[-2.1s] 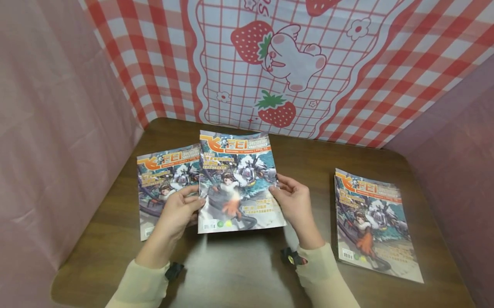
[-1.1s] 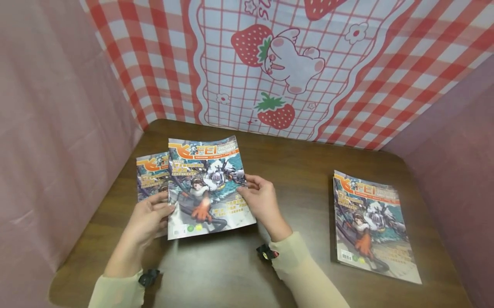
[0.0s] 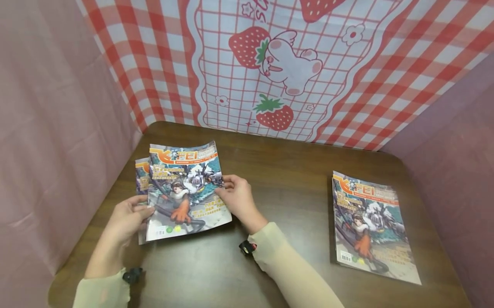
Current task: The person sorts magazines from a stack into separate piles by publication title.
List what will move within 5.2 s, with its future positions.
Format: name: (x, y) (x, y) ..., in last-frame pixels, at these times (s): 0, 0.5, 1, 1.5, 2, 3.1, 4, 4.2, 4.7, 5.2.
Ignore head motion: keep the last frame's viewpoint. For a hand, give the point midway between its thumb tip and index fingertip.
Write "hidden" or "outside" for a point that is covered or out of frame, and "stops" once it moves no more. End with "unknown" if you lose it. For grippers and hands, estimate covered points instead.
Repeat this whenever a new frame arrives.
left hand: (157, 203) (153, 205) (153, 207) (151, 205) (147, 206) (172, 189) (205, 184) (210, 184) (218, 182) (233, 183)
right hand: (223, 184) (218, 185) (216, 187) (216, 187) (220, 189) (234, 184) (253, 182) (257, 182) (267, 181) (277, 182)

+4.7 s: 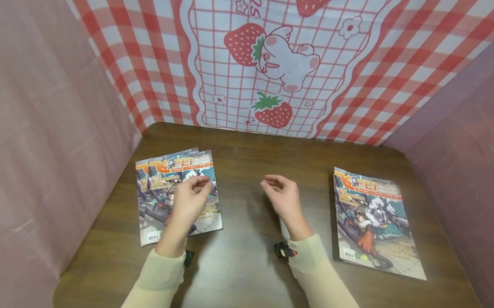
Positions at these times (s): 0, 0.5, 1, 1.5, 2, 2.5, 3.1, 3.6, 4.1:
left hand: (217, 181) (232, 182) (247, 184) (262, 186) (277, 186) (288, 190) (306, 194) (321, 202) (332, 208)
right hand: (267, 180) (277, 180) (289, 181) (301, 183) (314, 186) (328, 188) (344, 192) (357, 195) (372, 201)

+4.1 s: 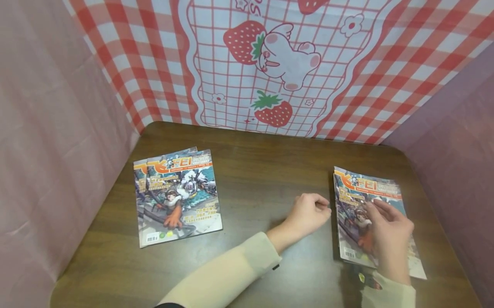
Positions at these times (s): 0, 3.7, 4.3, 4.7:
left hand: (333, 208) (340, 219) (343, 221) (344, 215)
right hand: (373, 201) (409, 222) stops

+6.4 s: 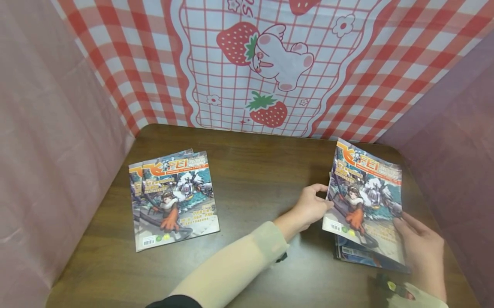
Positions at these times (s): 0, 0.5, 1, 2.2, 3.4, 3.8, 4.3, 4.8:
FEI magazine with orange title and illustrated cover: (365, 201) (359, 196) (349, 191) (325, 184) (302, 178) (296, 177) (285, 175) (275, 174)
left hand: (336, 198) (329, 195) (320, 193) (295, 187) (271, 184) (266, 184) (253, 184) (243, 183)
right hand: (400, 214) (394, 210) (385, 204) (361, 196) (339, 190) (333, 189) (324, 186) (316, 185)

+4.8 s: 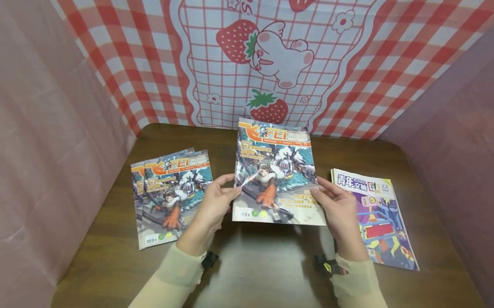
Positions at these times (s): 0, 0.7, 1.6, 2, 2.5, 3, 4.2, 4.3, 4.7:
FEI magazine with orange title and illustrated cover: (276, 172) (256, 172) (233, 176) (224, 178) (217, 177) (205, 181) (184, 196) stops
left hand: (245, 181) (225, 185) (201, 189) (193, 192) (186, 193) (175, 197) (155, 210) stops
right hand: (317, 183) (299, 178) (274, 177) (266, 178) (259, 178) (248, 179) (223, 189) stops

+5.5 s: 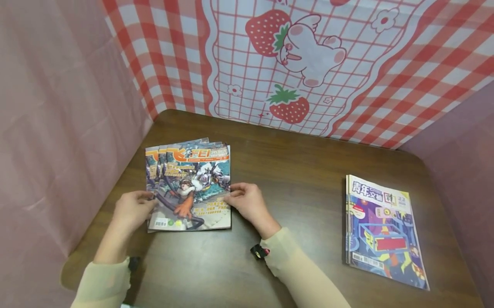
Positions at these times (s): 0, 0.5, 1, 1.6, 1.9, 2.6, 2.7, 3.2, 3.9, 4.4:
left hand: (160, 197) (159, 190) (180, 184) (213, 183) (239, 186) (274, 191) (280, 193) (310, 203) (341, 208) (353, 210)
right hand: (232, 192) (240, 190) (248, 187) (267, 184) (280, 185) (311, 191) (316, 192) (340, 199) (371, 207) (389, 214)

